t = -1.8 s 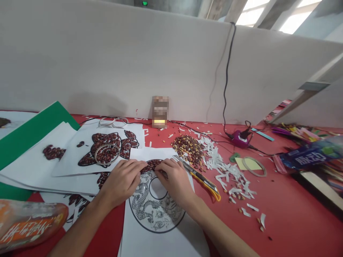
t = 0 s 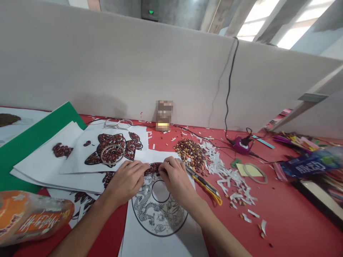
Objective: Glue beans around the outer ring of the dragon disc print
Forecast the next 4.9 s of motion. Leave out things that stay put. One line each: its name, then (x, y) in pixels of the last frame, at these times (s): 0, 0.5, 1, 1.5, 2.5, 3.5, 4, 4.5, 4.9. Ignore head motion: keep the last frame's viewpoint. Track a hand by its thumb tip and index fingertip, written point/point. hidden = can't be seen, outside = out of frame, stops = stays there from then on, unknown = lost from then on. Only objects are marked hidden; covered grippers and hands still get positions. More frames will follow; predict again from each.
dark red bean: hidden hidden hidden hidden hidden hidden hidden (189, 152) (184, 165)
right hand: (162, 170)/(160, 172) (164, 184)/(155, 173) (165, 181)/(156, 173) (190, 157)/(186, 159) (157, 172)/(158, 175) (183, 161)/(174, 157) (195, 150)/(191, 150) (193, 152)/(189, 150) (185, 167)/(183, 167)

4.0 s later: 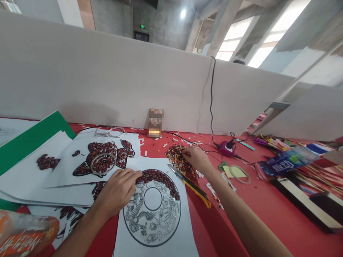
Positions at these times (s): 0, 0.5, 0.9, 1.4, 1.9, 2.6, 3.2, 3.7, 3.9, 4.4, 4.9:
dark red bean: hidden (179, 157) (174, 170) (152, 182) hidden hidden hidden hidden hidden hidden hidden
left hand: (133, 181)/(143, 175) (133, 181)/(143, 175) (134, 181)/(144, 174) (133, 182)/(144, 174) (134, 181)/(143, 174) (133, 181)/(144, 175) (133, 181)/(143, 175) (133, 182)/(145, 174) (133, 182)/(145, 174) (136, 171)/(145, 168) (132, 175)/(140, 166)
right hand: (185, 155)/(182, 155) (182, 157)/(179, 155) (175, 172)/(173, 172) (154, 182)/(152, 185) (158, 190)/(151, 184) (191, 163)/(185, 163) (186, 161)/(181, 162) (182, 163)/(179, 161) (184, 164)/(180, 164) (173, 167)/(169, 166) (195, 157)/(189, 157)

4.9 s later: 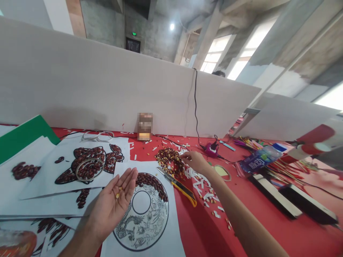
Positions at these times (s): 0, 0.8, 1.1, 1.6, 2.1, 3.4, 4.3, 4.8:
left hand: (121, 179)/(129, 169) (113, 173)/(132, 168) (114, 174)/(134, 170) (119, 176)/(133, 171) (119, 179)/(129, 170) (123, 181)/(134, 171) (117, 178)/(133, 168) (116, 176)/(130, 166)
right hand: (182, 158)/(177, 159) (173, 158)/(172, 158) (161, 161)/(161, 160) (134, 178)/(126, 173) (181, 152)/(177, 153) (164, 153)/(166, 159) (176, 174)/(172, 175) (172, 167)/(170, 169)

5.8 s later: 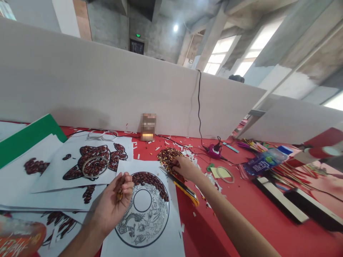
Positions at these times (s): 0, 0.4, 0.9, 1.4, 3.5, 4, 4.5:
left hand: (123, 177)/(124, 175) (122, 176)/(124, 174) (122, 175)/(126, 170) (122, 175)/(129, 169) unknown
right hand: (176, 167)/(174, 167) (179, 169)/(174, 168) (178, 163)/(176, 162) (177, 160)/(177, 161) (179, 179)/(180, 179) (170, 156)/(167, 155) (170, 153)/(164, 153)

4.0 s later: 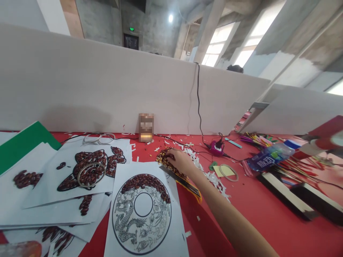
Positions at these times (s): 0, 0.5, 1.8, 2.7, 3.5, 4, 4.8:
right hand: (171, 157)/(168, 156) (171, 155)/(165, 155) (149, 193)/(145, 187) (172, 154)/(169, 155) (152, 187)/(150, 189) (155, 194)/(147, 189) (174, 160)/(172, 162)

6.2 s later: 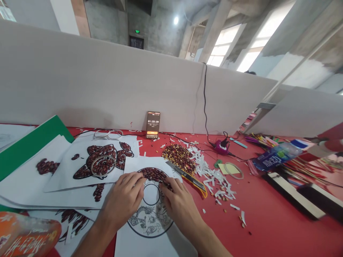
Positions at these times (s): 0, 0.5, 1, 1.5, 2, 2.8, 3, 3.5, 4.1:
left hand: (142, 186)/(148, 179) (141, 184)/(146, 174) (138, 181)/(142, 171) stops
right hand: (169, 195)/(158, 188) (167, 191)/(159, 187) (167, 192)/(160, 183) (181, 159)/(174, 157) (174, 146)/(171, 147) (166, 187)/(164, 191) (167, 186)/(164, 190) (172, 196)/(162, 187) (174, 196)/(161, 189)

